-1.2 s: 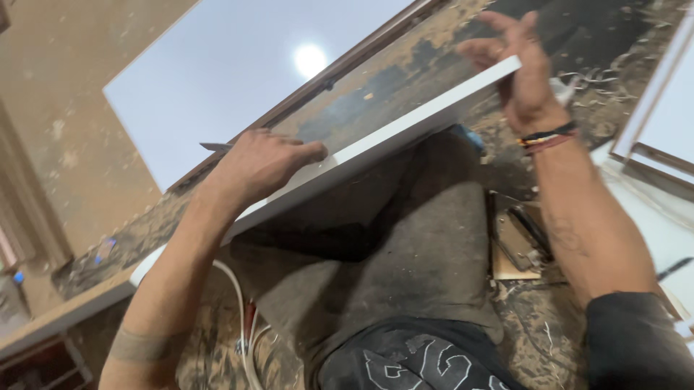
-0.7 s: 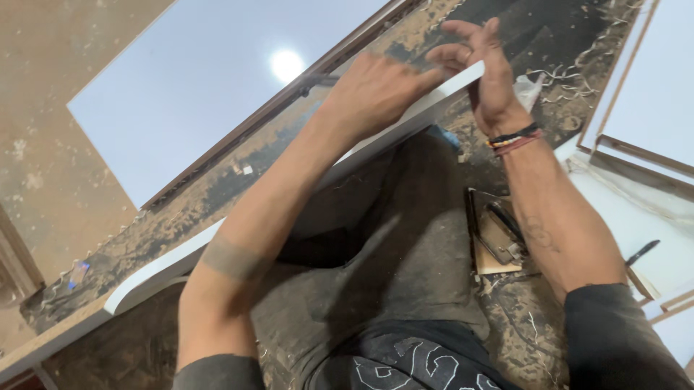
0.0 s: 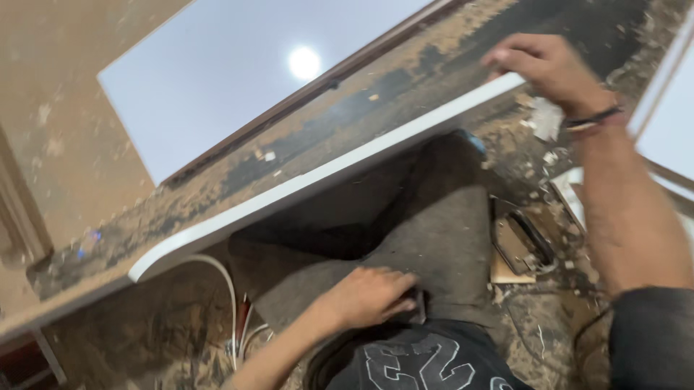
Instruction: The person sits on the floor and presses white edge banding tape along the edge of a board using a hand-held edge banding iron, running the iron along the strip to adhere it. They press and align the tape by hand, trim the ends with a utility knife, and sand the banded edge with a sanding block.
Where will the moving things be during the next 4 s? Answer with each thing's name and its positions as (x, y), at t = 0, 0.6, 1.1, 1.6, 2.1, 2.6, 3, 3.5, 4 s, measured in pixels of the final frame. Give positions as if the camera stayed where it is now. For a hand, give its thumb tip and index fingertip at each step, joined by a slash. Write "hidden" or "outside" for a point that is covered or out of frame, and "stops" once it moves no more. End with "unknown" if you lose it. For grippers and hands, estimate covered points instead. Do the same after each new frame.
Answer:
long white laminated board: (249, 220) (215, 228) (295, 186) (320, 166) (319, 161) (342, 146) (341, 143) (343, 142) (332, 147)
white edge banding strip: (325, 170) (254, 189) (348, 129) (299, 147) (298, 154) (345, 118) (341, 112) (344, 112) (331, 125)
flat slotted metal blade: (410, 305) (372, 302) stops
metal iron with black handle: (523, 241) (523, 241) (523, 241) (523, 241) (523, 241) (523, 241) (520, 230) (578, 11) (375, 90)
left hand: (412, 294)/(410, 274) (199, 232)/(181, 217) (263, 200)/(248, 185) (180, 226)/(186, 210) (150, 224)/(146, 200) (332, 136)/(327, 130) (326, 129)/(318, 128) (328, 131)/(320, 132) (320, 138)/(313, 137)
right hand: (502, 54)/(488, 62) (285, 185)/(270, 171) (390, 124)/(376, 97) (459, 82)/(461, 55) (427, 95)/(438, 52) (508, 136)/(536, 108) (518, 196)/(524, 201) outside (359, 23)/(379, 20)

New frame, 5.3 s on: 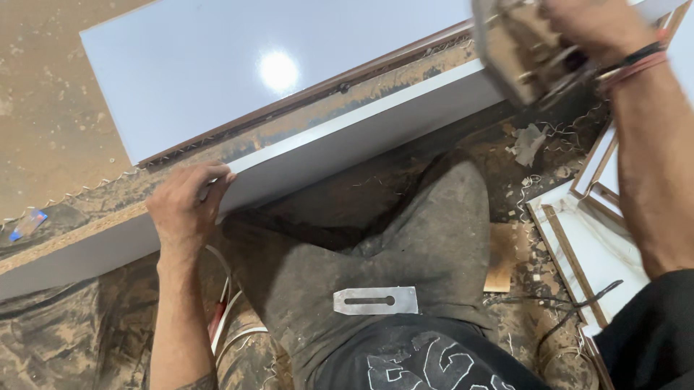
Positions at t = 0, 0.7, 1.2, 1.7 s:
long white laminated board: (347, 146) (343, 149) (357, 140) (248, 191)
white edge banding strip: (347, 120) (338, 124) (353, 116) (235, 164)
metal iron with black handle: (528, 52) (391, 93) (553, 46) (270, 155)
left hand: (232, 174)/(223, 172) (229, 177)/(219, 174) (231, 176)/(219, 173) (220, 174)/(196, 154)
right hand: outside/(532, 11) (355, 62)/(359, 32) outside/(548, 1) (249, 107)/(258, 91)

